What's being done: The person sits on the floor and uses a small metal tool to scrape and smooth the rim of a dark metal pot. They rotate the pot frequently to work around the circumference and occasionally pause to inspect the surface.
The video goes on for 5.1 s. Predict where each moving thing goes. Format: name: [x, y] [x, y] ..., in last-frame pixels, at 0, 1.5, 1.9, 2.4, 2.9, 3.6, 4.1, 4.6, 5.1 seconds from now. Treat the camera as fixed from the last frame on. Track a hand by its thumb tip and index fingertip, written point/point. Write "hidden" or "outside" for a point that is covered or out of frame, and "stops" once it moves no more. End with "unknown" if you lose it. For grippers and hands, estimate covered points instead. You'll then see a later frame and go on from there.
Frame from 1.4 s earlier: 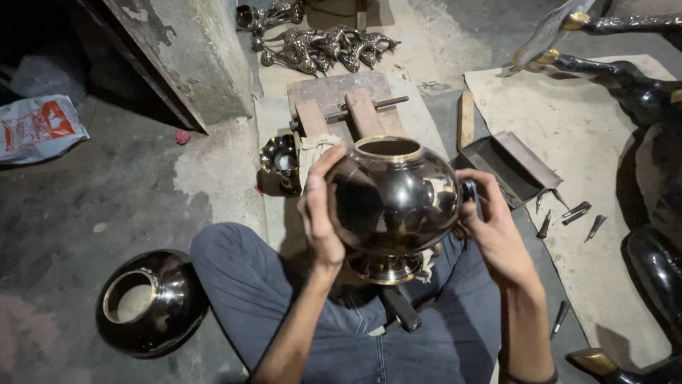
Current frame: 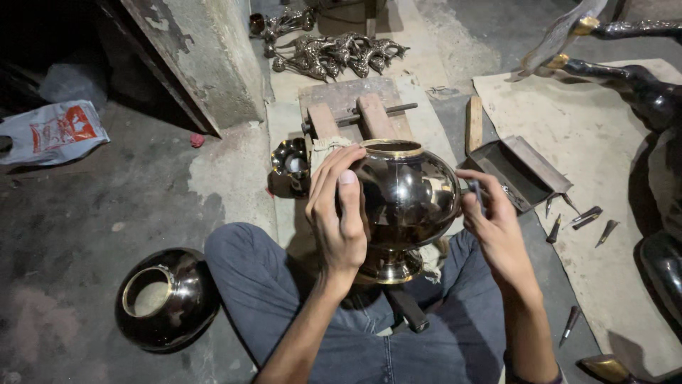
dark glossy metal pot with brass rim and foot: [399, 203] [400, 213] [396, 223] [389, 220] stops
dark metal divider compass: [474, 195] [606, 201] [520, 163] [467, 159] [466, 151] [550, 204] [525, 248] [553, 221] [477, 161]
left hand: [344, 174]/[359, 152] [319, 172]/[355, 156] [322, 176]/[355, 165] [316, 179]/[350, 166] [314, 178]/[348, 165] [313, 176]/[348, 163] [312, 178]/[346, 167] stops
right hand: [462, 190]/[455, 173] [598, 214]/[617, 180] [581, 143]/[571, 122] [504, 136]/[492, 135] [515, 123]/[485, 133] [570, 184]/[554, 183] [508, 242]/[523, 247] [584, 202]/[569, 202] [542, 150]/[498, 156]

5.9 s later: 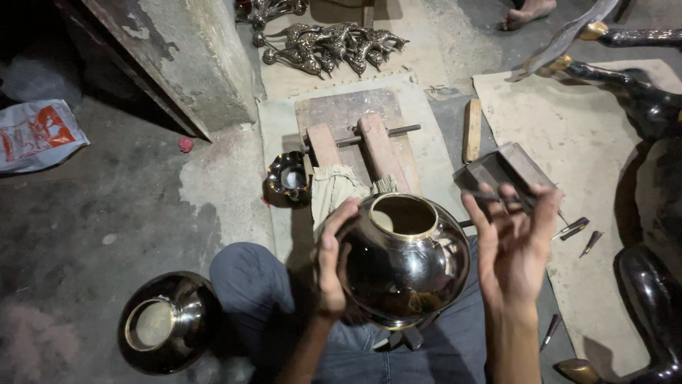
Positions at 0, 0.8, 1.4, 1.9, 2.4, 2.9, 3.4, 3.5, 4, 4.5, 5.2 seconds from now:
dark metal divider compass: [503, 199] [506, 204] [483, 195] [493, 239] [493, 205] [505, 205] [494, 218] [496, 215] [486, 188] [498, 216] [512, 244]
left hand: [324, 235]/[353, 205] [340, 245]/[364, 219] [348, 239]/[374, 219] [344, 242]/[363, 215] [355, 250]/[374, 228] [397, 283]/[321, 221] [319, 212]/[345, 184] [338, 214]/[358, 187] [398, 310]/[308, 225] [403, 311]/[316, 222] [440, 317]/[345, 243]
right hand: [559, 201]/[526, 193] [554, 202]/[527, 193] [522, 184]/[502, 177] [532, 245]/[523, 234] [530, 200]/[508, 189] [547, 198]/[526, 190] [537, 217]/[522, 207] [540, 216]/[522, 206] [529, 180]/[509, 178] [552, 221]/[537, 195] [536, 250]/[548, 233]

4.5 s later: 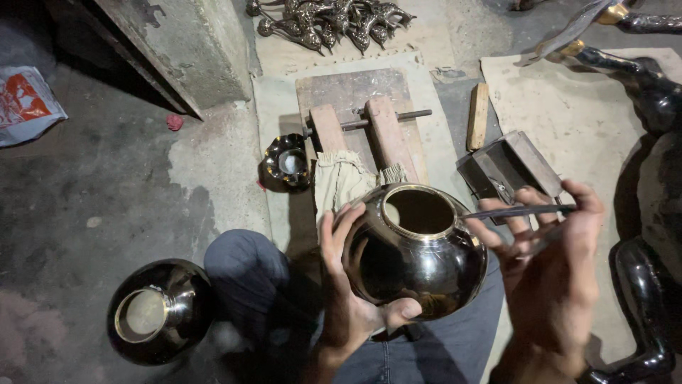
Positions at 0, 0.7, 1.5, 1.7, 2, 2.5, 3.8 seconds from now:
dark metal divider compass: [524, 213] [537, 244] [538, 248] [536, 247] [534, 242] [518, 217] [534, 223]
left hand: [419, 312]/[324, 215] [458, 319]/[355, 238] [458, 321]/[355, 238] [458, 318]/[353, 238] [458, 317]/[351, 241] [453, 324]/[355, 242] [449, 313]/[363, 243]
right hand: [589, 223]/[568, 192] [568, 253]/[575, 234] [516, 247]/[577, 237] [506, 245]/[574, 236] [508, 236]/[575, 226] [541, 231]/[572, 155] [552, 233]/[563, 216]

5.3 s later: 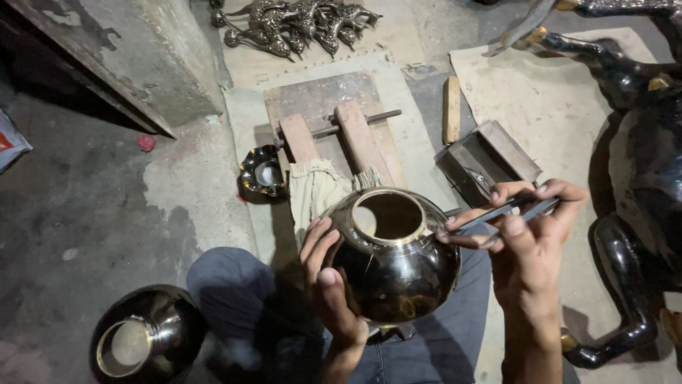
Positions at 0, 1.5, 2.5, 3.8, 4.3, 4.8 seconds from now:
dark metal divider compass: [509, 212] [508, 223] [459, 225] [533, 318] [461, 277] [449, 300]
left hand: [324, 272]/[335, 232] [323, 274]/[335, 232] [326, 275]/[335, 232] [434, 332]/[424, 268] [403, 274]/[398, 259] [368, 279]/[387, 260]
right hand: [513, 216]/[539, 197] [441, 233]/[516, 210] [403, 261]/[434, 210] [496, 308]/[510, 248] [420, 250]/[423, 243] [381, 232]/[386, 215]

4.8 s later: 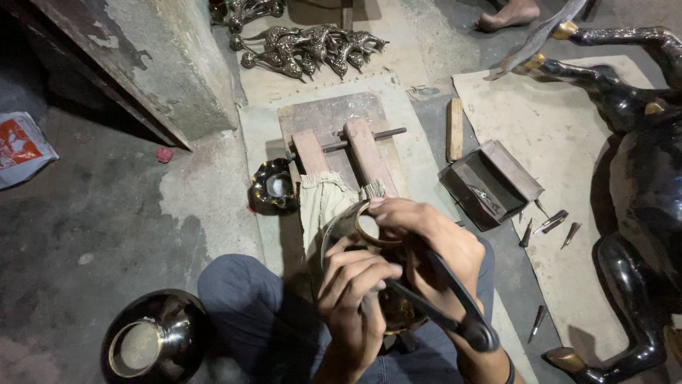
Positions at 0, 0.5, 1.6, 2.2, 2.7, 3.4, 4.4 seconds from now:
dark metal divider compass: [448, 301] [417, 258] [425, 247] [455, 216] [490, 178] [490, 208] [488, 223]
left hand: [371, 281]/[390, 264] [378, 271]/[380, 258] [378, 262]/[377, 256] [364, 272]/[370, 237] [337, 251]/[357, 221] [418, 295]/[351, 233] [433, 309]/[326, 247]
right hand: [384, 236]/[389, 219] [363, 248]/[380, 202] [405, 252]/[421, 205] [432, 231]/[471, 198] [536, 180]/[502, 174] [525, 222]/[514, 198] [487, 225]/[516, 201]

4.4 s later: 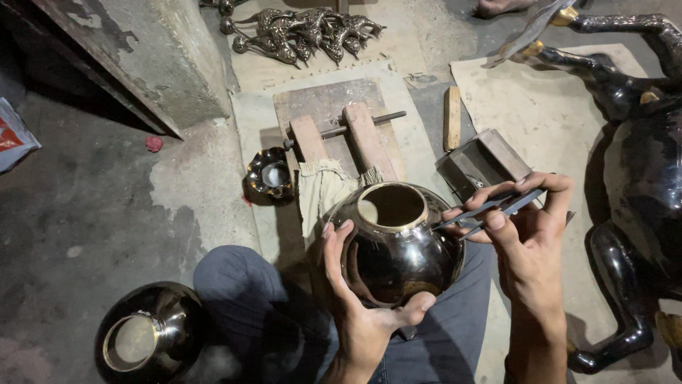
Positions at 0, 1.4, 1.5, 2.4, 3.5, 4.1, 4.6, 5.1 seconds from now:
dark metal divider compass: [492, 208] [445, 191] [445, 191] [437, 193] [538, 279] [403, 260] [402, 296] [419, 285]
left hand: [435, 296]/[324, 234] [437, 297]/[334, 234] [437, 297]/[334, 234] [431, 294]/[331, 233] [431, 285]/[421, 265] [433, 305]/[424, 288] [411, 291]/[411, 292] [409, 295]/[409, 290]
right hand: [491, 209]/[521, 185] [395, 231]/[430, 191] [395, 231]/[430, 193] [391, 230]/[427, 193] [520, 277]/[553, 225] [464, 281]/[447, 224] [434, 266]/[427, 241] [438, 254]/[424, 231]

